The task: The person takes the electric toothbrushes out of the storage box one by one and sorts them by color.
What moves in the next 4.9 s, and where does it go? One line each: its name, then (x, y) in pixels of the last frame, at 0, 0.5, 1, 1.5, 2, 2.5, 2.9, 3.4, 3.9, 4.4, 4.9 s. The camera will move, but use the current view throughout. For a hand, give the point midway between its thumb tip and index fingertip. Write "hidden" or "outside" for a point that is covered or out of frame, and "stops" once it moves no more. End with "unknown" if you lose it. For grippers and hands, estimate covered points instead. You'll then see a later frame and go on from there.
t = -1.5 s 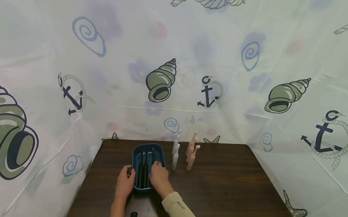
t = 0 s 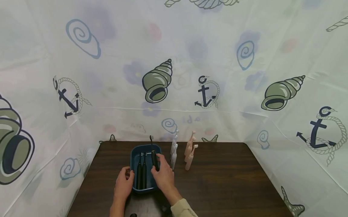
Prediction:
black electric toothbrush: (154, 159) (161, 159) (171, 158) (182, 158) (195, 158) (201, 157) (203, 150) (202, 148) (203, 147) stops
right hand: (150, 159) (157, 161) (166, 161) (178, 160) (190, 161) (196, 158) (198, 152) (197, 150) (198, 148) stops

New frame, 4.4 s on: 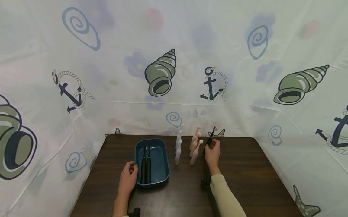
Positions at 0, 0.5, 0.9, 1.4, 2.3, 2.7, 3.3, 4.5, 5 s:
black electric toothbrush: (148, 166) (148, 166) (148, 166) (148, 166) (148, 166) (148, 166) (148, 166) (147, 162) (146, 158)
right hand: (205, 142) (205, 142) (205, 142) (208, 142) (169, 151) (153, 155) (144, 165) (142, 166) (142, 162)

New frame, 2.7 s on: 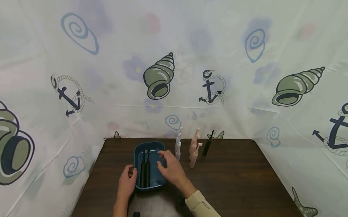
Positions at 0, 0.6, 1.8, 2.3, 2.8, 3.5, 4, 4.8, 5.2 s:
black electric toothbrush: (148, 169) (148, 169) (147, 164) (146, 160) (149, 158) (155, 153) (163, 154) (188, 154) (199, 154)
right hand: (153, 157) (144, 167) (142, 169) (142, 165) (144, 162) (151, 157) (159, 157) (183, 156) (193, 157)

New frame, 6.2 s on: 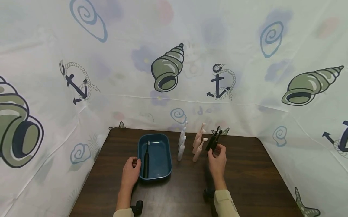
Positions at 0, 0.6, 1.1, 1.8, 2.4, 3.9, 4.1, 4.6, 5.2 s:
right hand: (208, 147) (207, 147) (208, 147) (207, 147) (208, 147) (208, 152) (205, 151) (190, 150) (173, 150)

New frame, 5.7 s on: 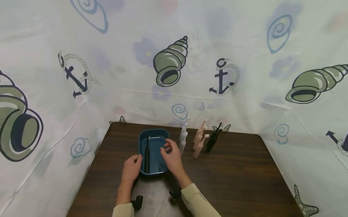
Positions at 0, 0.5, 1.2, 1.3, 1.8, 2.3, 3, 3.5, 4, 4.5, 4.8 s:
black electric toothbrush: (147, 156) (147, 156) (148, 155) (148, 155) (148, 154) (149, 152) (152, 147) (155, 142) (160, 140) (165, 141) (168, 142)
right hand: (159, 144) (148, 150) (143, 155) (143, 155) (143, 155) (145, 153) (148, 148) (151, 143) (156, 141) (161, 142) (163, 144)

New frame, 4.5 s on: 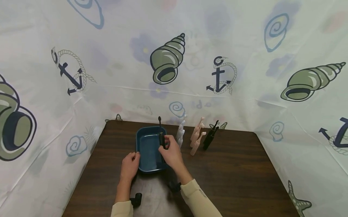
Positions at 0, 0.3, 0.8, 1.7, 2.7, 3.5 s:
black electric toothbrush: (162, 139) (165, 141) (170, 143) (192, 146) (210, 144) (214, 145)
right hand: (158, 140) (160, 142) (166, 144) (186, 146) (206, 145) (209, 146)

